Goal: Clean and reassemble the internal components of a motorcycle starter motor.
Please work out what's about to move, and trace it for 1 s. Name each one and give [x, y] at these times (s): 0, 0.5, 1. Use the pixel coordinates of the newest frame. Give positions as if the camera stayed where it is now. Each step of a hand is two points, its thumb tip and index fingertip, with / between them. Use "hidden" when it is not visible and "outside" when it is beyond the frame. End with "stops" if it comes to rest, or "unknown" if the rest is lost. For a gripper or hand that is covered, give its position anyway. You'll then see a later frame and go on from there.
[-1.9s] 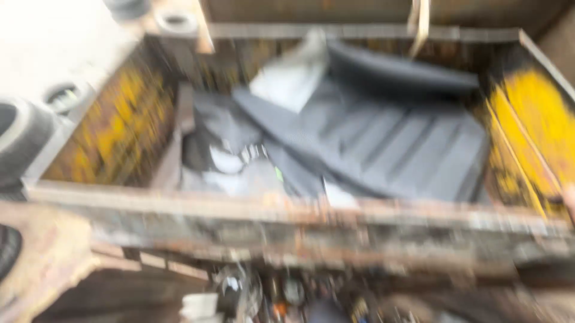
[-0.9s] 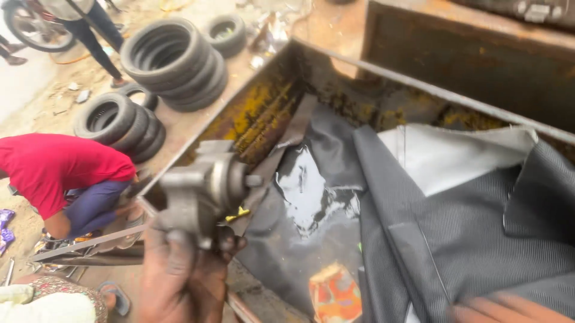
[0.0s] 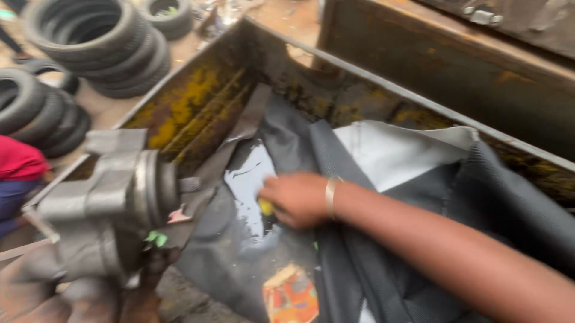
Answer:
yellow clothes peg: [266, 206] [386, 267] [333, 309]
black padded seat cover: [431, 224] [458, 250] outside
right hand: [281, 213]/[270, 198] [393, 284]/[382, 257] outside/[319, 313]

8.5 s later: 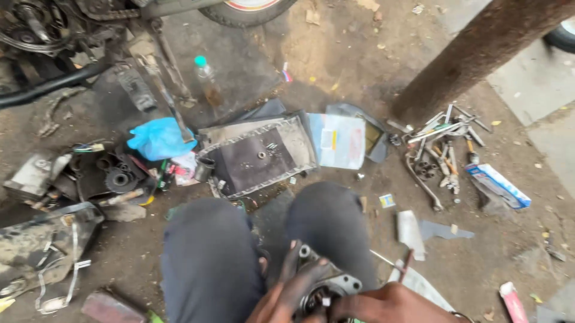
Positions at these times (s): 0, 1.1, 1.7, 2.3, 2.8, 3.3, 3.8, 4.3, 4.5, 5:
metal starter motor housing: [322, 285] [337, 302] [335, 305] [338, 301] [336, 296] [338, 294] [341, 308] [303, 313] [284, 312] outside
yellow clothes peg: hidden outside outside outside outside outside outside [383, 315] [384, 314] hidden
left hand: outside/[320, 308] outside/[337, 320] outside/[338, 318] outside/[344, 319] outside/[342, 317] outside/[339, 306] outside/[333, 297] outside/[271, 277] outside/[268, 276] outside/[311, 287]
right hand: outside/[341, 312] outside/[365, 317] outside/[364, 322] outside outside outside [408, 293]/[396, 302] [371, 314]/[378, 300] [379, 312]/[379, 303] outside/[323, 316]

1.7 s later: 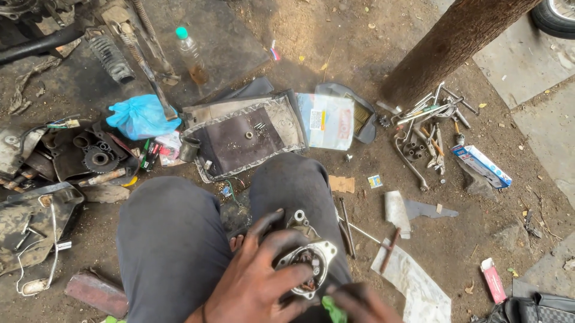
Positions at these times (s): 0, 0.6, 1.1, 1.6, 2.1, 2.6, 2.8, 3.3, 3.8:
metal starter motor housing: [305, 265] [308, 260] [306, 256] [308, 253] [311, 266] [274, 273] [254, 272] [257, 282] [266, 251]
yellow clothes peg: [376, 305] [387, 320] [369, 319] [360, 318] [384, 298] [356, 278] [358, 279] hidden hidden
green clothes peg: [334, 310] [338, 293] [333, 293] [334, 293] [321, 304] [261, 307] [251, 301] [246, 289] [262, 240]
left hand: [307, 304]/[307, 275] [311, 307]/[313, 276] [310, 301]/[311, 274] [315, 296]/[308, 263] [305, 310]/[301, 254] [243, 303]/[241, 239] [230, 308]/[238, 238] [226, 291]/[280, 245] [215, 260]/[205, 235]
right hand: [341, 308]/[341, 291] [360, 313]/[361, 299] [347, 311]/[347, 292] [331, 315]/[334, 288] [385, 263]/[373, 272] [344, 277]/[351, 264] [354, 276]/[354, 269] [297, 287]/[292, 274] [289, 266]/[285, 258]

